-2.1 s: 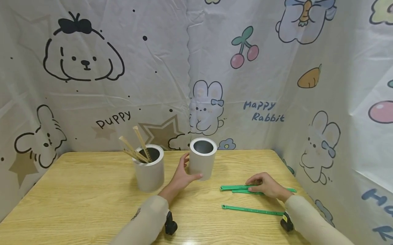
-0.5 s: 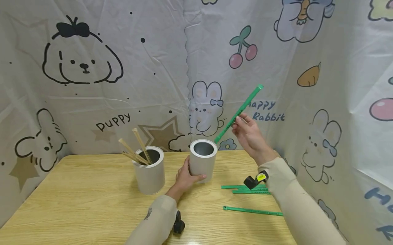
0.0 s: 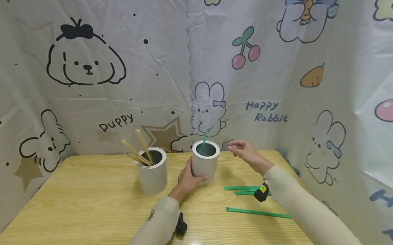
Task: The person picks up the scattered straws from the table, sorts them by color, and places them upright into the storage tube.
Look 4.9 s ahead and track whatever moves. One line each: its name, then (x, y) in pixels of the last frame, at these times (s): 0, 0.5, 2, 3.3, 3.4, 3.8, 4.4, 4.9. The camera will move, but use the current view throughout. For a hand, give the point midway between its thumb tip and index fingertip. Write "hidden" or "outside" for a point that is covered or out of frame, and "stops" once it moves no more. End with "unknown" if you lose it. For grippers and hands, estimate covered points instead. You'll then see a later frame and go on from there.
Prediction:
green straw: (252, 188) (252, 188) (219, 127) (205, 141) stops
green straw: (267, 191) (267, 191) (267, 191) (267, 188) (265, 179) (248, 128) (216, 144) (216, 144)
right hand: (226, 147) (250, 180) (218, 129) (253, 184) (252, 175) (246, 122) (220, 134) (245, 164)

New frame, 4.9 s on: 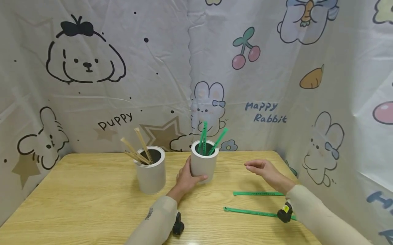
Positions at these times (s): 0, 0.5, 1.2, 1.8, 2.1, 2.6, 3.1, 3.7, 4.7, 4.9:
green straw: (264, 194) (264, 194) (252, 144) (216, 133) (215, 140) stops
green straw: (259, 213) (259, 213) (259, 213) (259, 213) (259, 213) (259, 213) (259, 213) (254, 177) (210, 143) (210, 146)
right hand: (243, 164) (252, 190) (250, 139) (216, 131) (227, 138) (246, 181) (245, 206) (246, 171) (215, 134) (221, 141)

